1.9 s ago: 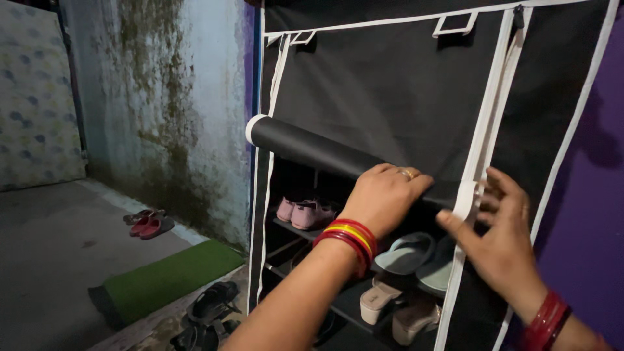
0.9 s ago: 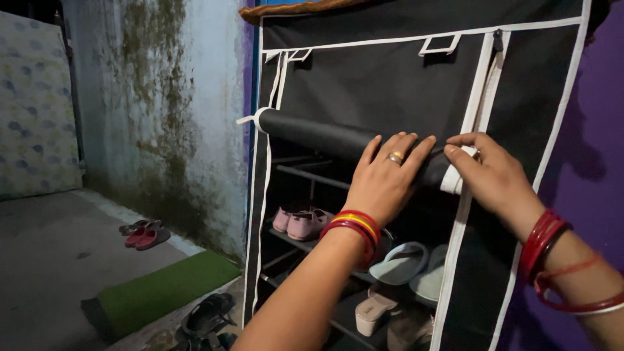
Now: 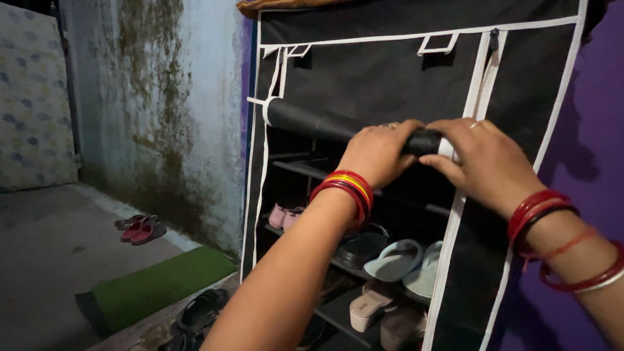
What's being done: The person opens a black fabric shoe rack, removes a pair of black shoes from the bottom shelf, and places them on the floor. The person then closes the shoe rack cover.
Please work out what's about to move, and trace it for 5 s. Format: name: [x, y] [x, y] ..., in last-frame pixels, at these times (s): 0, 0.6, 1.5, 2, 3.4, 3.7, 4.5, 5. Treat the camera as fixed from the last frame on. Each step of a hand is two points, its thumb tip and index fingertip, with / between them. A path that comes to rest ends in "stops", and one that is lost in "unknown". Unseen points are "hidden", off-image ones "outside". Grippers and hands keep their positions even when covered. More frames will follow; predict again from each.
black fabric shoe rack cover flap: [353, 128] [363, 115] [361, 99] [355, 95] [363, 74] [362, 79] [366, 74] [367, 79]
left hand: [414, 156]/[418, 127] [380, 135]/[378, 98] [399, 123]/[392, 80] [420, 114]/[400, 100] [421, 81]/[432, 65] [432, 88]/[432, 68] [427, 94]/[438, 84] [432, 80]/[434, 74]
right hand: [423, 162]/[433, 126] [444, 106]/[461, 96] [430, 124]/[437, 84] [430, 89]/[454, 46] [446, 80]/[458, 65] [444, 93]/[454, 70] [455, 79]/[465, 73] [454, 94]/[464, 81]

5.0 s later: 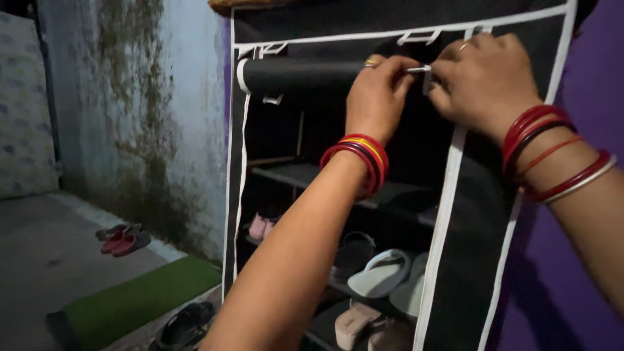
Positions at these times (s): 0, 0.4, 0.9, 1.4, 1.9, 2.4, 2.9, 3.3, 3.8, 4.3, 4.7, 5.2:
black fabric shoe rack cover flap: [346, 75] [346, 69] [345, 69] [343, 62] [342, 67] [340, 79] [289, 79] hidden hidden hidden hidden hidden
left hand: [411, 74]/[413, 67] [414, 49]/[403, 47] [415, 51]/[406, 54] [397, 37]/[397, 32] [401, 39]/[389, 27] [374, 77]/[367, 62] [323, 187]/[315, 169] [300, 229]/[290, 205] [270, 280]/[254, 254] [258, 321]/[241, 297] [260, 338]/[243, 313] [241, 336]/[225, 309]
right hand: [433, 87]/[443, 74] [439, 47]/[445, 39] [438, 32]/[448, 32] [428, 36]/[434, 30] [419, 71]/[418, 42] [413, 110]/[403, 78] [333, 198]/[322, 169] [308, 240]/[298, 207] [273, 284]/[263, 255] [266, 332]/[256, 298] [265, 346]/[255, 311] [242, 342]/[232, 311]

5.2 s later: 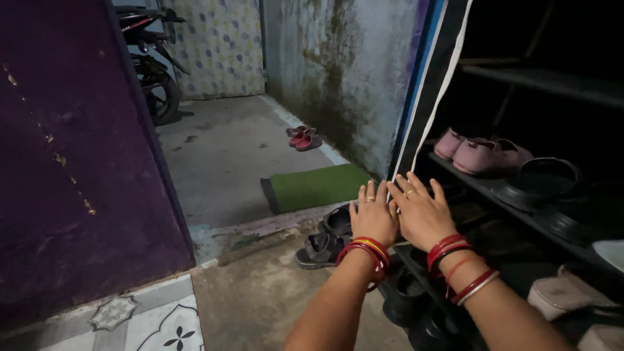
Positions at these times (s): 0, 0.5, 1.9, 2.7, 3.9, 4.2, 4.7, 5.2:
left hand: [394, 204]/[383, 182] [404, 208]/[394, 185] [411, 208]/[403, 186] [407, 203]/[400, 180] [396, 165]/[395, 142] [397, 148]/[398, 127] [401, 99]/[401, 78] [435, 9]/outside
right hand: [396, 207]/[391, 183] [406, 215]/[402, 188] [414, 215]/[414, 187] [411, 211]/[412, 180] [399, 176]/[403, 144] [401, 168]/[412, 135] [407, 125]/[415, 92] [439, 45]/outside

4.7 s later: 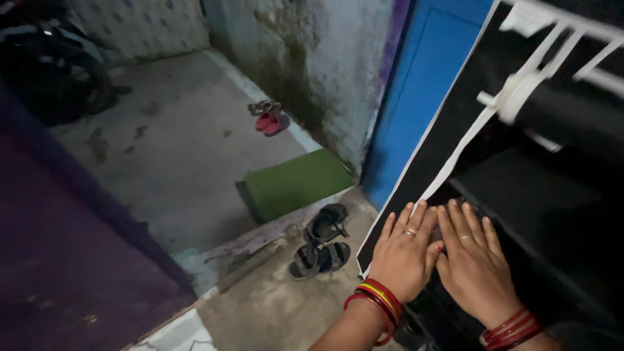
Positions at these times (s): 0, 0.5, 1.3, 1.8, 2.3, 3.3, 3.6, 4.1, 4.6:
left hand: [439, 244]/[434, 208] [510, 234]/[488, 182] [566, 155]/[593, 65] [557, 146]/[578, 69] [570, 136]/[589, 55] [587, 120]/[614, 29] [612, 123]/outside outside outside
right hand: [438, 249]/[444, 209] [500, 241]/[495, 181] [563, 146]/[580, 79] [558, 144]/[577, 76] [569, 133]/[588, 59] [585, 111]/[605, 27] [600, 118]/[615, 28] outside [612, 128]/outside

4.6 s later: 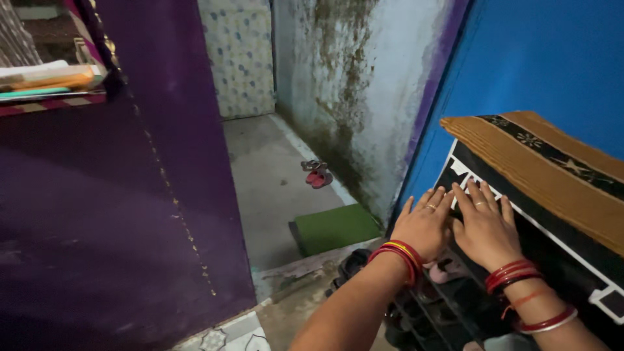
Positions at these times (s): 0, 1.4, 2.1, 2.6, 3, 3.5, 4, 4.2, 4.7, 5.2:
left hand: [447, 228]/[450, 191] [410, 240]/[415, 202] [419, 215]/[434, 182] [455, 214]/[473, 187] [485, 213]/[507, 185] [527, 213]/[556, 190] [539, 222]/[577, 204] [534, 229]/[573, 214] [536, 254]/[580, 245] [548, 271]/[596, 265]
right hand: [453, 221]/[457, 183] [425, 237]/[431, 199] [440, 218]/[459, 186] [470, 220]/[495, 193] [506, 219]/[535, 196] [551, 232]/[589, 209] [560, 237]/[612, 221] [555, 248]/[604, 238] [550, 273]/[602, 269] [555, 294]/[617, 300]

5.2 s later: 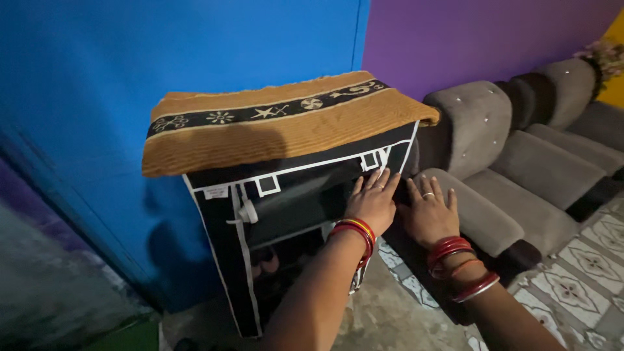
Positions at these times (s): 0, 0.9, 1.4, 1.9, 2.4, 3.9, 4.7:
left hand: [391, 202]/[396, 174] [366, 231]/[382, 205] [370, 237]/[388, 212] [369, 238]/[389, 214] [359, 242]/[382, 221] [352, 239]/[374, 217] [352, 241]/[370, 218]
right hand: [399, 208]/[411, 179] [385, 237]/[409, 211] [384, 249]/[410, 224] [383, 254]/[411, 234] [370, 253]/[399, 237] [361, 263]/[389, 245] [356, 264]/[382, 245]

